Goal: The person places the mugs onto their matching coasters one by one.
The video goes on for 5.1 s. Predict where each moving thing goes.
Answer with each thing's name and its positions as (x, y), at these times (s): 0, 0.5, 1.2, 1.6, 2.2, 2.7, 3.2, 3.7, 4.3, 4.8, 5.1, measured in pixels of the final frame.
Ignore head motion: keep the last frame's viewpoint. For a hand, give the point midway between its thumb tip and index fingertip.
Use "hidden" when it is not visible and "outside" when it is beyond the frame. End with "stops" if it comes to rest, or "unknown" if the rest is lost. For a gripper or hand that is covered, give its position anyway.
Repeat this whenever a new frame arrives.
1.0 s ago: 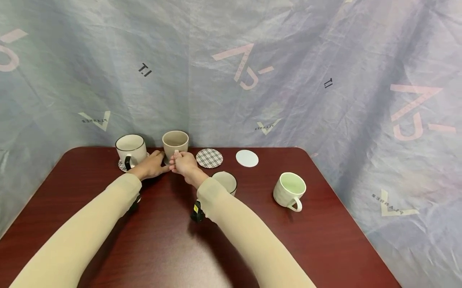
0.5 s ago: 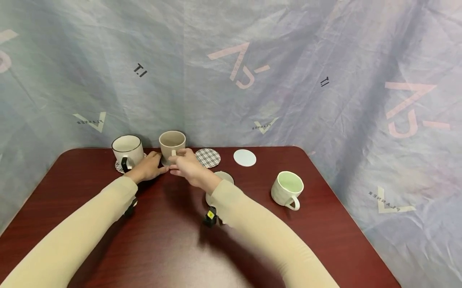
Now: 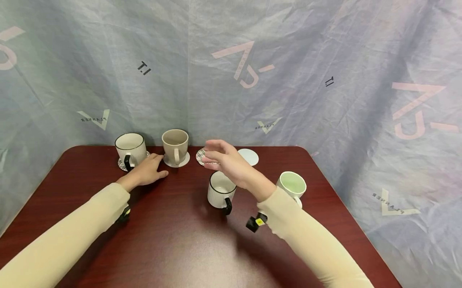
left hand: (166, 163) (168, 169) (186, 170) (197, 166) (201, 162) (204, 160) stops
right hand: (207, 148) (235, 158) (251, 172) (252, 177) (253, 181) (253, 186) (251, 188) (249, 190) (250, 191) (249, 193) (248, 194)

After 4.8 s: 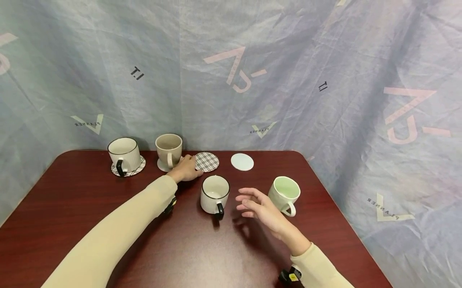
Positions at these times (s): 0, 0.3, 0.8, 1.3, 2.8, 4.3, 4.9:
small ribbed white mug with black handle: (214, 195) (214, 195) (214, 195) (214, 195) (215, 194) (215, 193) (220, 179)
right hand: (241, 197) (240, 199) (238, 200) (234, 204) (218, 210) (221, 208) (226, 193)

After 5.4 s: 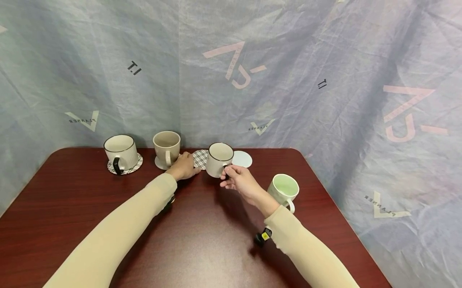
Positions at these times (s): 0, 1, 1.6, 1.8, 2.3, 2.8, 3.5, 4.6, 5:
small ribbed white mug with black handle: (219, 161) (206, 148) stops
right hand: (224, 173) (209, 156) (207, 157) (208, 157) (207, 158) (207, 158) (222, 153) (241, 159) (254, 166)

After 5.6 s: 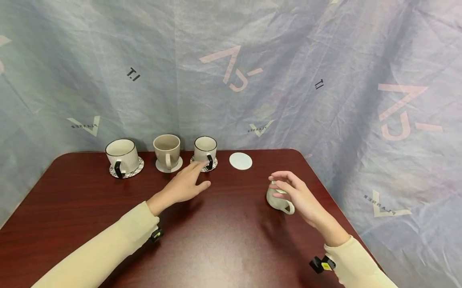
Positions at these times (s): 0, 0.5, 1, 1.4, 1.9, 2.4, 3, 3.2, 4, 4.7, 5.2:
left hand: (209, 171) (223, 172) (233, 170) (236, 168) (237, 165) stops
right hand: (274, 178) (295, 186) (304, 190) (304, 194) (303, 198) (302, 201) (300, 203) (299, 204) (296, 205) (293, 206) (291, 207)

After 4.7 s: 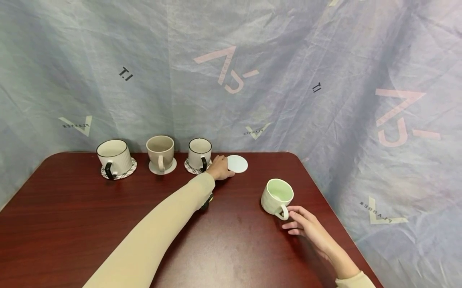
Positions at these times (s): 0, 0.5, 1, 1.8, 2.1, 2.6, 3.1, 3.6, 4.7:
pale green mug: (277, 198) (277, 198) (277, 198) (277, 197) (278, 193) (275, 185) (267, 172) (254, 161) (242, 153)
right hand: (288, 212) (286, 212) (283, 212) (282, 212) (285, 208) (283, 201) (273, 186) (260, 173) (246, 161)

